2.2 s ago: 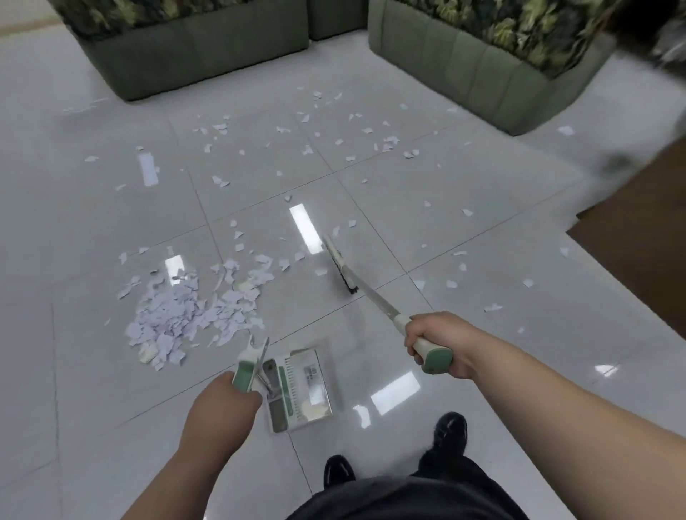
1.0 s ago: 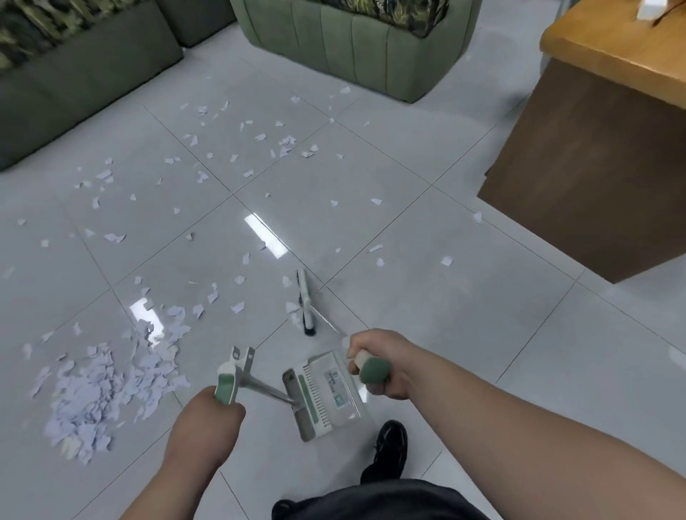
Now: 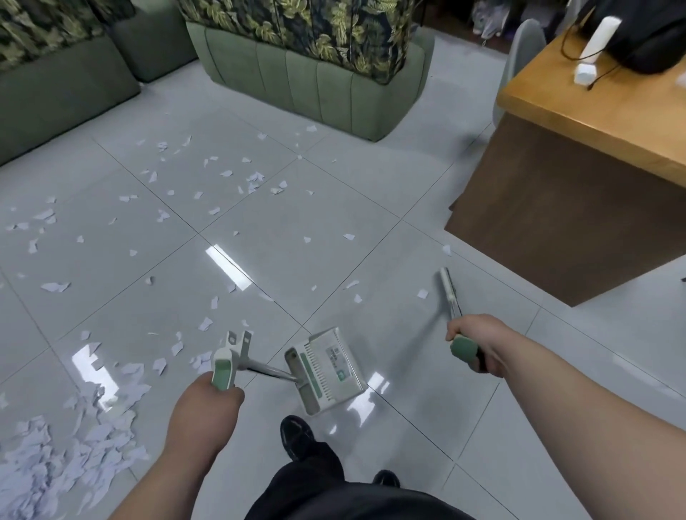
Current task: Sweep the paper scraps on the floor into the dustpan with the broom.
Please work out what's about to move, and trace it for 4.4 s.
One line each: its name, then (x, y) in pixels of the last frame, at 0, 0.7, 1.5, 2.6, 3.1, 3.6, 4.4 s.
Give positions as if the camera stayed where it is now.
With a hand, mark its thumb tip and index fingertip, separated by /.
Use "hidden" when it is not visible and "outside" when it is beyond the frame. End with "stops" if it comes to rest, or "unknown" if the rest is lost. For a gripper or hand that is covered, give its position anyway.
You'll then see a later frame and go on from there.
broom with green-tipped handle: (453, 306) (143, 305) (265, 220) (397, 158) (259, 171) (139, 202) (276, 82)
long-handled dustpan: (315, 374) (169, 368) (215, 302) (338, 212) (253, 228) (183, 244) (213, 144)
left hand: (226, 398)/(223, 400) (104, 408)/(94, 400) (175, 309)/(173, 308) (272, 222)/(271, 219) (199, 253)/(194, 251) (127, 272)/(119, 269) (173, 158)/(172, 154)
right hand: (453, 341)/(456, 336) (183, 330)/(186, 325) (292, 244)/(294, 243) (394, 197)/(394, 190) (268, 200)/(267, 196) (179, 205)/(180, 207) (289, 98)/(290, 96)

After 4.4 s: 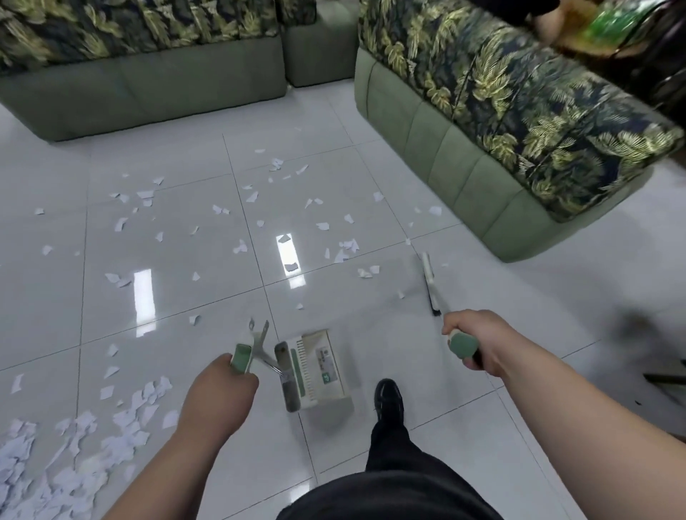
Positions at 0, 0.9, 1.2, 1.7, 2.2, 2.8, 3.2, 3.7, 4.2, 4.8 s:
broom with green-tipped handle: (438, 297) (374, 229) (301, 248) (266, 247) (118, 333) (257, 229) (392, 173) (464, 130) (415, 133) (411, 121)
long-handled dustpan: (302, 371) (343, 303) (297, 309) (226, 334) (158, 397) (207, 301) (306, 230) (375, 182) (363, 181) (338, 179)
left hand: (236, 382)/(235, 384) (276, 323)/(274, 323) (235, 334)/(232, 332) (165, 373)/(158, 372) (95, 450)/(77, 453) (177, 319)/(174, 319) (258, 238)/(255, 234) (326, 184)/(325, 179) (316, 182)/(314, 179) (303, 180)/(302, 177)
right hand: (447, 335)/(451, 333) (376, 266)/(378, 261) (336, 261)/(332, 261) (271, 282)/(273, 276) (151, 354)/(151, 346) (294, 252)/(296, 249) (407, 192)/(409, 195) (468, 152)/(470, 151) (427, 155)/(427, 151) (430, 132)/(430, 131)

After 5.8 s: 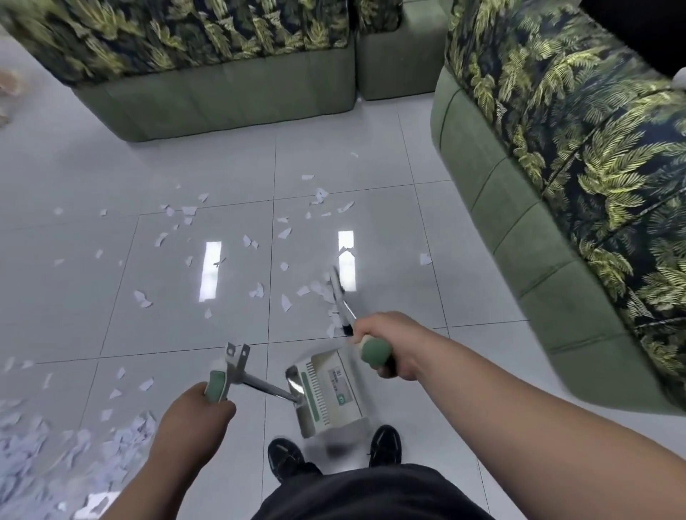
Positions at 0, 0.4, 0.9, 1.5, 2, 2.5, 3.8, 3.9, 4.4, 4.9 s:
broom with green-tipped handle: (345, 307) (327, 293) (182, 333) (59, 317) (211, 272) (373, 213) (298, 132) (284, 134) (141, 148) (146, 120)
long-handled dustpan: (316, 395) (258, 390) (137, 409) (47, 417) (132, 343) (250, 275) (219, 210) (211, 201) (143, 195) (119, 190)
left hand: (219, 413)/(213, 413) (176, 419)/(170, 422) (54, 438)/(41, 442) outside (90, 354)/(86, 357) (175, 281)/(170, 279) (151, 230)/(147, 229) (143, 222)/(137, 222) (96, 214)/(92, 214) (88, 200)/(85, 198)
right hand: (358, 343)/(360, 336) (350, 330)/(351, 324) (174, 372)/(172, 368) (81, 332)/(95, 328) (218, 313)/(226, 306) (364, 247)/(366, 237) (304, 160)/(302, 157) (290, 159)/(288, 157) (163, 164)/(160, 160) (170, 129)/(173, 132)

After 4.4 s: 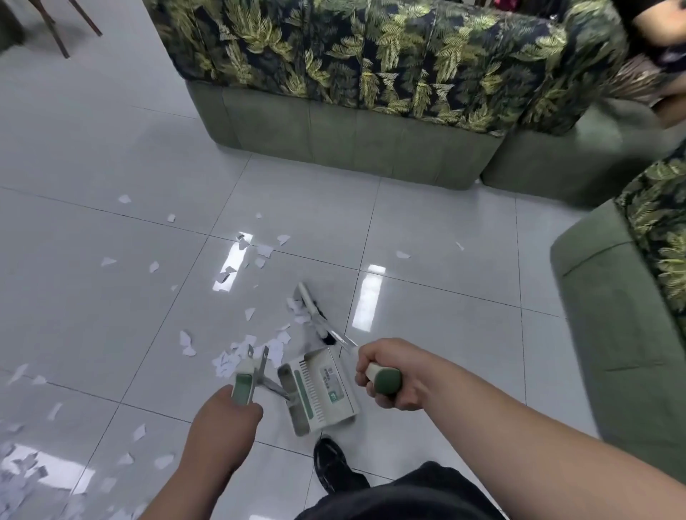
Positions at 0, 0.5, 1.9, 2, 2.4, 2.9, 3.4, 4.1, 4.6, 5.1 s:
broom with green-tipped handle: (334, 332) (350, 289) (423, 204) (412, 207) (466, 183) (525, 192) (389, 233) (106, 400) (154, 317) (233, 198)
long-handled dustpan: (311, 391) (282, 378) (414, 279) (410, 286) (398, 287) (426, 241) (369, 289) (144, 495) (146, 459) (188, 322)
left hand: (244, 416)/(241, 415) (237, 385)/(236, 385) (363, 317)/(359, 322) (364, 325)/(358, 325) (365, 308)/(363, 311) (368, 267)/(369, 267) (298, 339)/(297, 340) outside outside (133, 380)/(131, 383)
right hand: (362, 375)/(362, 370) (389, 327)/(383, 321) (457, 223)/(456, 215) (453, 216)/(448, 212) (489, 212)/(484, 206) (531, 217)/(528, 215) (410, 258)/(403, 258) (143, 387)/(149, 385) (197, 311)/(197, 306) (269, 210)/(265, 205)

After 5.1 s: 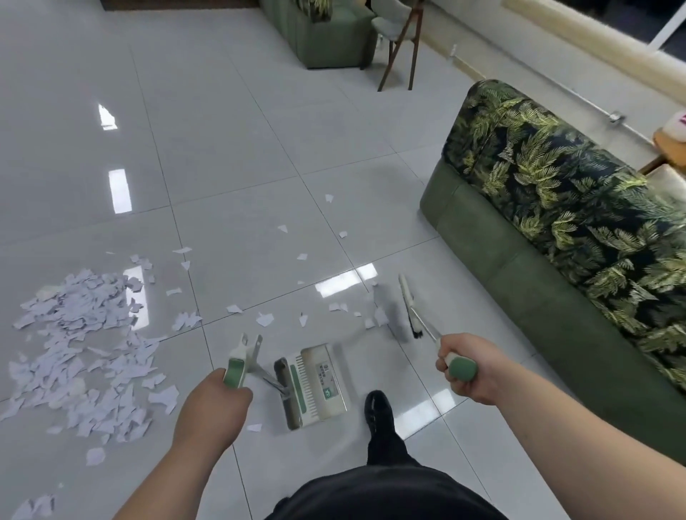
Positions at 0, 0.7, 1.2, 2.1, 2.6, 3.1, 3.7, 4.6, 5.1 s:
broom with green-tipped handle: (422, 322) (400, 253) (361, 233) (309, 193) (208, 195) (269, 155) (344, 132) (270, 116) (337, 92)
long-handled dustpan: (303, 387) (354, 300) (356, 299) (283, 232) (213, 242) (219, 203) (282, 165) (279, 151) (295, 141)
left hand: (235, 394)/(232, 398) (304, 323)/(303, 326) (305, 323)/(304, 326) (230, 254)/(229, 251) (175, 266)/(172, 264) (194, 215)/(193, 212) (243, 174)/(243, 176) (250, 161)/(249, 160) (266, 150)/(266, 149)
right hand: (443, 360)/(443, 353) (404, 290)/(402, 286) (392, 250)/(385, 251) (319, 221)/(319, 218) (242, 194)/(242, 201) (288, 165)/(290, 165) (352, 148)/(353, 146) (296, 116)/(294, 122) (350, 110)/(349, 110)

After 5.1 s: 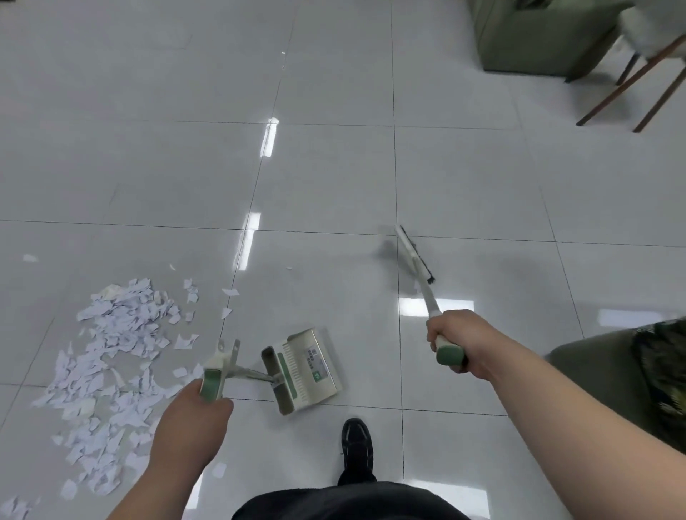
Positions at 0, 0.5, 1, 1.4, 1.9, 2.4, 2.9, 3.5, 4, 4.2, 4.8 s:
broom with green-tipped handle: (424, 285) (370, 296) (138, 302) outside (26, 271) outside outside outside outside outside outside
long-handled dustpan: (294, 373) (284, 364) (98, 393) outside outside outside outside outside outside outside outside
pile of white paper scraps: (113, 375) (113, 375) (113, 375) outside outside outside outside outside outside outside outside
left hand: (215, 407)/(214, 411) (181, 416)/(172, 419) (10, 474)/(7, 478) outside outside outside outside outside outside outside outside
right hand: (430, 339)/(431, 333) (369, 341)/(372, 334) (150, 342)/(152, 332) (34, 351)/(42, 345) (47, 294)/(50, 289) outside outside outside (33, 298)/(29, 296) (45, 321)/(45, 318) outside

